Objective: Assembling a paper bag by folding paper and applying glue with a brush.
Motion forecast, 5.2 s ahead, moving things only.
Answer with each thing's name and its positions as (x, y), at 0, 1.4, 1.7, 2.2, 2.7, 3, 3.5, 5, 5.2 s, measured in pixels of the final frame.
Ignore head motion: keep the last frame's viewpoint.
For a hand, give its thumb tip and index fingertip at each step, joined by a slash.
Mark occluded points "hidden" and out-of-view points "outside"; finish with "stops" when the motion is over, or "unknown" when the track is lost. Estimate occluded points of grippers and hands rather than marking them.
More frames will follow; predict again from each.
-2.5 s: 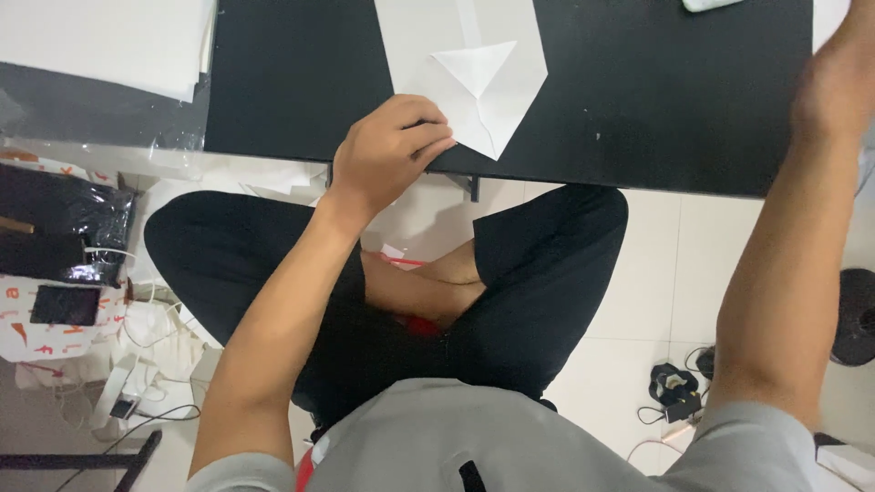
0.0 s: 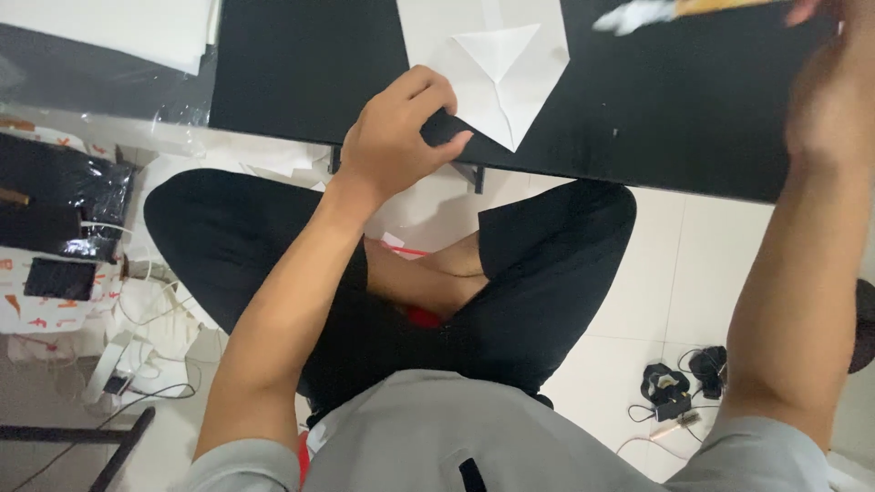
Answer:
wooden glue brush: (759, 3) (610, 44) (590, 43) (582, 40) (590, 46) (585, 41) (576, 40) (708, 115) (697, 135)
left hand: (457, 128)/(447, 112) (456, 126)/(450, 82) (459, 125)/(452, 70) (460, 128)/(451, 64) stops
right hand: (852, 3)/outside (621, 26)/(608, 27) (581, 39)/(570, 38) (576, 31)/(569, 34) (581, 34)/(576, 39) (584, 27)/(577, 34) (563, 35)/(559, 38) (650, 102)/(647, 99) (632, 120)/(623, 119)

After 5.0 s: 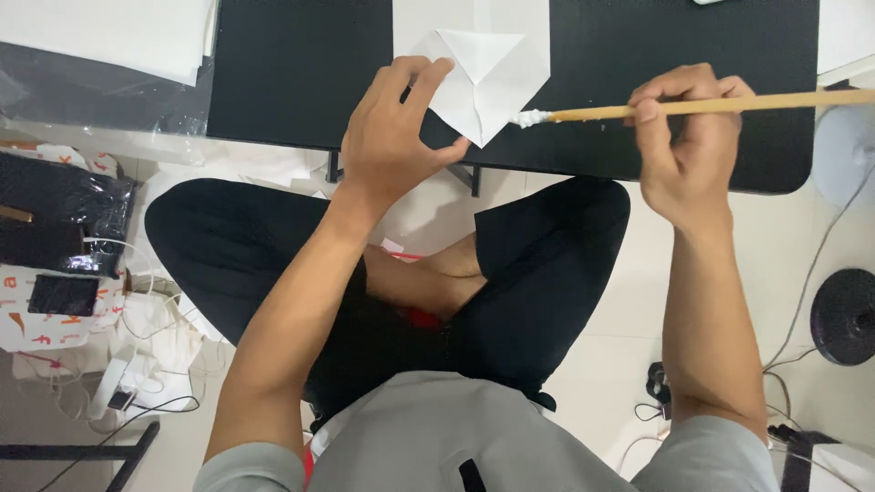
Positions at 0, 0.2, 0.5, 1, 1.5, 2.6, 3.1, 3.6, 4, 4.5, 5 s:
wooden glue brush: (697, 107) (686, 126) (691, 142) (686, 158) (782, 93) (779, 31) stops
left hand: (454, 124)/(450, 63) (457, 124)/(450, 63) (460, 123)/(450, 65) (465, 124)/(450, 64) (464, 126)/(449, 66) (452, 125)/(445, 58) (453, 127)/(444, 56) (460, 121)/(446, 55) (462, 101)/(440, 47) (453, 102)/(471, 79) (449, 98)/(467, 70)
right hand: (641, 96)/(638, 94) (624, 115)/(615, 114) (619, 125)/(612, 124) (623, 135)/(615, 135) (782, 79)/(788, 79) (818, 45)/(835, 6) (541, 91)/(513, 58) (514, 96)/(480, 74) (512, 134)/(506, 108) (467, 165)/(470, 117) (475, 159)/(492, 109)

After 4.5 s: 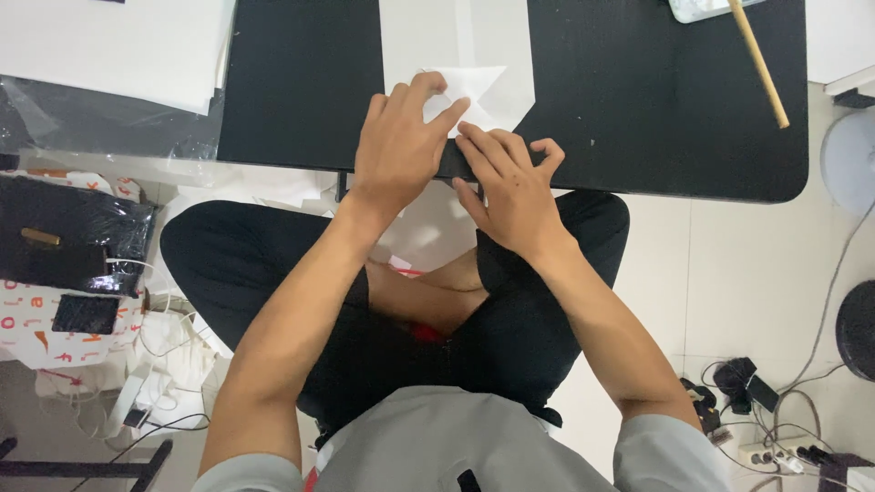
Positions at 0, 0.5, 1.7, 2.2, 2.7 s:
white paper bag: (457, 51) (454, 50) (458, 49) (453, 34) (455, 77)
left hand: (445, 120)/(461, 99) (441, 117)/(458, 90) (442, 162)/(427, 120) (452, 102)/(450, 57) (468, 187)/(447, 155)
right hand: (461, 180)/(462, 134) (469, 174)/(484, 126) (463, 165)/(471, 126) (477, 93)/(485, 49) (481, 185)/(488, 151)

